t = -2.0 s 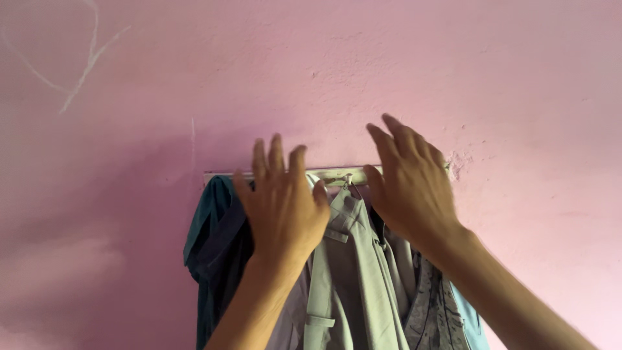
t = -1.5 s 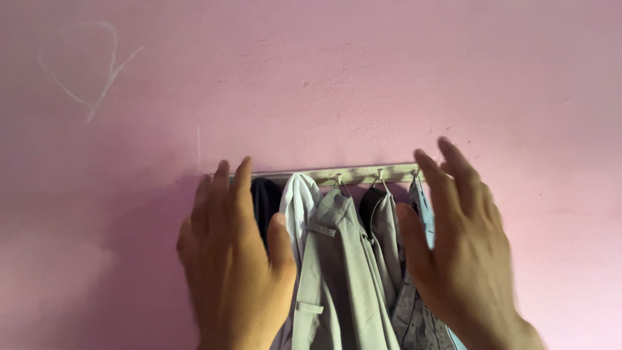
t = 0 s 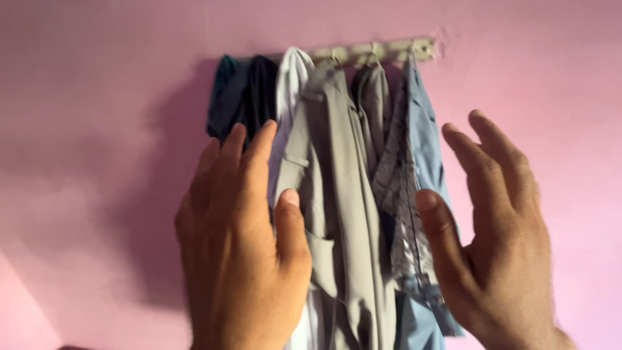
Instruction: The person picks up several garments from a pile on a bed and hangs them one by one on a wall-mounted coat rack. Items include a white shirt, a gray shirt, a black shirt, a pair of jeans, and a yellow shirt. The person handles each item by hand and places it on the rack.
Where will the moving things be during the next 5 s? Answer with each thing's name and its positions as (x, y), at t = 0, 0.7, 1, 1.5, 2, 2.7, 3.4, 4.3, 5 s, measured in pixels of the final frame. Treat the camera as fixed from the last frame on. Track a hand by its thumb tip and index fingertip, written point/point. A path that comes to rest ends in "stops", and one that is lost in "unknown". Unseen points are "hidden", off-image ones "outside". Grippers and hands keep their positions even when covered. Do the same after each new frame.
left hand: (288, 194)/(264, 126) outside unknown
right hand: (426, 191)/(456, 132) outside unknown

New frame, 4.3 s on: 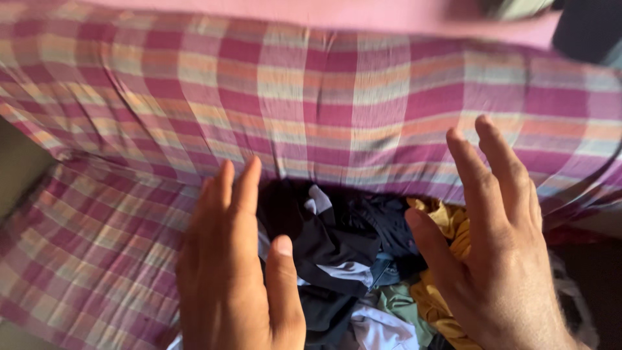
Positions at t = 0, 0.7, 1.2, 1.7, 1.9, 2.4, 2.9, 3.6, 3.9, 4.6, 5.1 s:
black and gray track pants: (316, 248) (316, 248) (339, 246) (347, 176) hidden hidden hidden hidden hidden hidden hidden
left hand: (279, 245)/(246, 170) (342, 250)/(316, 209) (338, 254)/(318, 218) (333, 229)/(334, 198) (303, 167)/(311, 142) unknown
right hand: (415, 218)/(460, 136) (363, 253)/(376, 207) (358, 266)/(359, 251) (401, 173)/(388, 171) (459, 116)/(427, 107) (454, 216)/(479, 49) unknown

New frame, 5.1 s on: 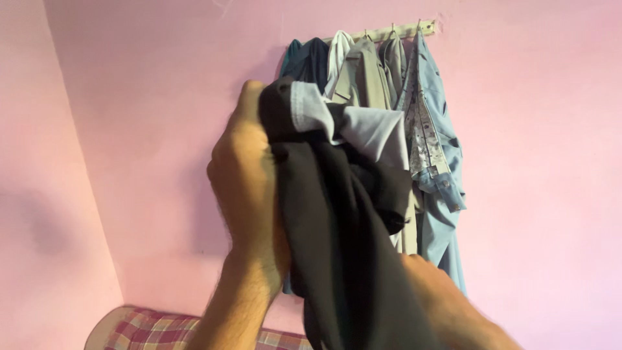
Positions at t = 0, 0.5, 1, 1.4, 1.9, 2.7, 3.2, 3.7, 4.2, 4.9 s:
black and gray track pants: (345, 228) (363, 252) (395, 275) (390, 236) (355, 234) (320, 259) (296, 274) (295, 260) (330, 213) (351, 135)
left hand: (298, 124)/(292, 117) (290, 152)/(302, 120) (359, 200)/(368, 163) (322, 185)/(336, 159) (286, 179)/(302, 159) (258, 275)/(298, 229) (309, 194)/(312, 172) (299, 199)/(306, 202) (314, 163)/(334, 157) (337, 100)/(333, 101)
right hand: (385, 288)/(384, 271) (391, 200)/(394, 177) (376, 212)/(374, 156) (401, 199)/(406, 174) (395, 171)/(382, 161) (314, 158)/(312, 165) (298, 190)/(303, 185) (319, 217)/(322, 207) (338, 167)/(337, 163) (365, 129)/(362, 107)

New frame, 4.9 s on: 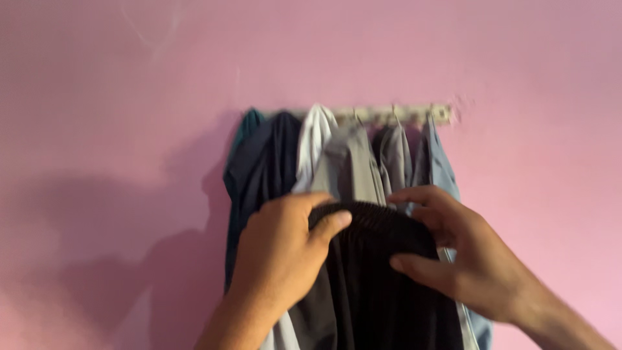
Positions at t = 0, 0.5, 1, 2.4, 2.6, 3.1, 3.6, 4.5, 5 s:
black and gray track pants: (374, 287) (386, 233) (393, 206) (370, 213) (365, 219) (363, 222) (367, 224) (362, 257) (362, 257)
left hand: (349, 215)/(337, 205) (332, 190)/(344, 177) (340, 157)/(357, 127) (346, 198)/(346, 167) (348, 210)/(354, 166) (344, 183)/(342, 147) (345, 183)/(346, 162) (331, 175)/(317, 148) (320, 157)/(292, 131)
right hand: (398, 266)/(389, 215) (403, 196)/(379, 182) (422, 157)/(386, 128) (380, 193)/(372, 160) (375, 201)/(361, 163) (370, 181)/(368, 134) (370, 167)/(375, 142) (363, 175)/(382, 152) (420, 148)/(443, 123)

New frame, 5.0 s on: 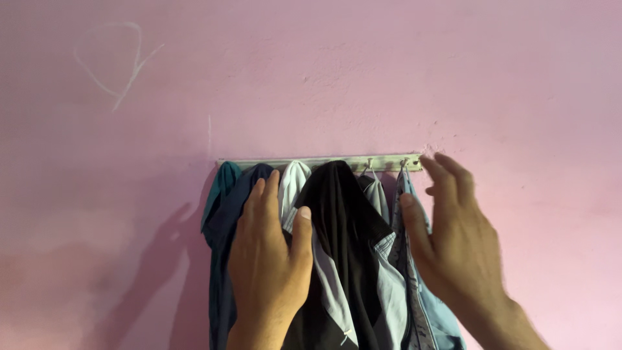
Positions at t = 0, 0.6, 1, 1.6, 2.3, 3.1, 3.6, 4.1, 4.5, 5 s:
left hand: (302, 209)/(270, 176) (304, 254)/(257, 200) (321, 318)/(267, 253) outside unknown
right hand: (408, 195)/(430, 164) (437, 228)/(456, 182) (463, 297)/(485, 237) outside unknown

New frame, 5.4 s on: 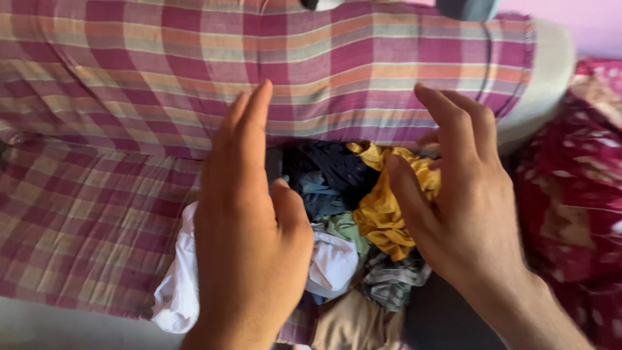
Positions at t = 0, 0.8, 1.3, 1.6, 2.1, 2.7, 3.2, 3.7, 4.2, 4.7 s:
blue-gray jeans: (316, 194) (316, 194) (316, 194) (297, 207) (300, 199) (278, 137) hidden hidden hidden hidden
left hand: (276, 186)/(257, 91) (281, 206)/(270, 164) (293, 213)/(285, 178) (296, 216)/(289, 183) (298, 212)/(285, 174) (300, 176)/(277, 113) (303, 119)/(298, 54) outside unknown
right hand: (397, 159)/(428, 93) (340, 196)/(349, 164) (320, 217)/(329, 194) (319, 226)/(331, 217) (335, 215)/(340, 207) (350, 188)/(343, 169) (382, 144)/(376, 103) outside unknown

